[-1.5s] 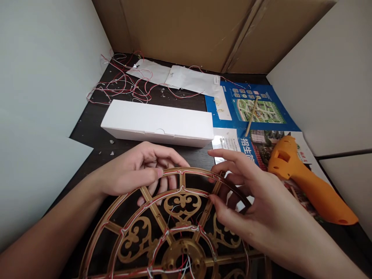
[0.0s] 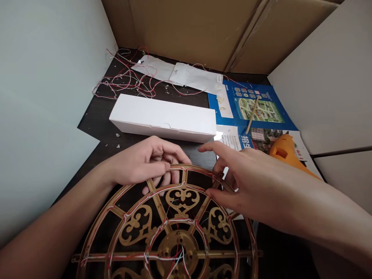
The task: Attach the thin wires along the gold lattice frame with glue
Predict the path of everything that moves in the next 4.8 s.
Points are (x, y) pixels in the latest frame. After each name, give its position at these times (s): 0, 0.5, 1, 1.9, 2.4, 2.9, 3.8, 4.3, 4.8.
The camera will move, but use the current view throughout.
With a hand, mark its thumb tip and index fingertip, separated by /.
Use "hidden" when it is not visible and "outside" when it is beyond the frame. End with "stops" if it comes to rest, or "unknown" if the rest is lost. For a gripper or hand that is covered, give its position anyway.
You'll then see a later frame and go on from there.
round gold lattice frame with thin wires: (178, 252) (180, 251) (184, 249) (202, 264) (197, 261) (192, 255) (195, 239) (216, 200) (218, 176)
left hand: (173, 177)/(193, 172) (174, 173)/(193, 170) (177, 167)/(191, 168) (176, 159)/(190, 156) (173, 160)/(188, 156) (172, 163)/(189, 153) (144, 130)/(189, 143) (154, 165)/(200, 149) (146, 151)/(194, 131)
right hand: (212, 185)/(201, 159) (213, 185)/(201, 159) (230, 182)/(225, 165) (266, 208)/(223, 183) (265, 196)/(222, 183) (253, 195)/(218, 184) (262, 175)/(223, 163) (284, 149)/(240, 146) unknown

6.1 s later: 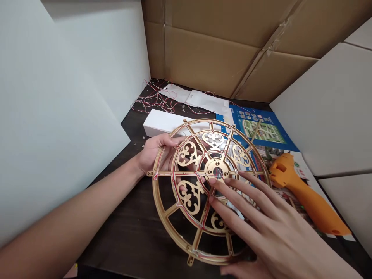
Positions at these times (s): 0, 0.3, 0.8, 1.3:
round gold lattice frame with thin wires: (217, 172) (216, 171) (215, 160) (216, 161)
left hand: (174, 145)/(205, 140) (173, 143)/(203, 137) (168, 136)/(199, 132) (170, 135)/(200, 131)
right hand: (212, 266)/(210, 203) (216, 250)/(208, 199) (217, 246)/(215, 186) (217, 234)/(207, 218)

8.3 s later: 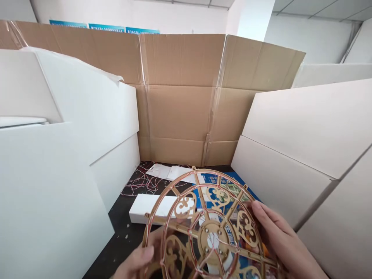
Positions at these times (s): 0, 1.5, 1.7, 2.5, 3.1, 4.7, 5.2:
round gold lattice frame with thin wires: (213, 241) (194, 259) (197, 263) (191, 257) (191, 257) (193, 252) (193, 252)
left hand: (153, 241)/(174, 230) (186, 208)/(189, 209) (186, 208)/(189, 209) (185, 207)/(189, 208) (189, 208)/(190, 208) (182, 204)/(179, 199) (183, 204)/(179, 200)

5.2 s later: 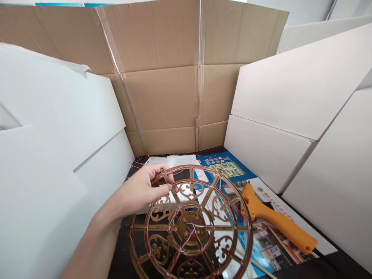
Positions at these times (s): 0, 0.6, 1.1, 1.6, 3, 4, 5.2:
round gold lattice frame with thin wires: (191, 229) (189, 235) (188, 231) (188, 234) (186, 242) (180, 248) (173, 257)
left hand: (176, 190)/(172, 187) (178, 188)/(173, 187) (178, 186)/(175, 187) (174, 176)/(181, 184) (173, 181)/(182, 184) (171, 181)/(173, 194) (165, 182)/(172, 201)

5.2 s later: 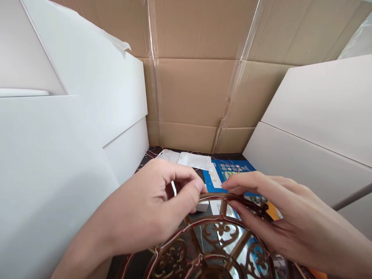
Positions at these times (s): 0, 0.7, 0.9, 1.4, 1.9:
round gold lattice frame with thin wires: (214, 276) (208, 275) (208, 277) outside (206, 276)
left hand: (206, 184)/(207, 206) (199, 187)/(200, 204) (201, 188)/(200, 204) (202, 190)/(198, 206) (201, 188)/(192, 203)
right hand: (233, 200)/(223, 194) (232, 199)/(215, 195) (227, 200)/(212, 196) (228, 201)/(211, 202) (247, 205)/(225, 184)

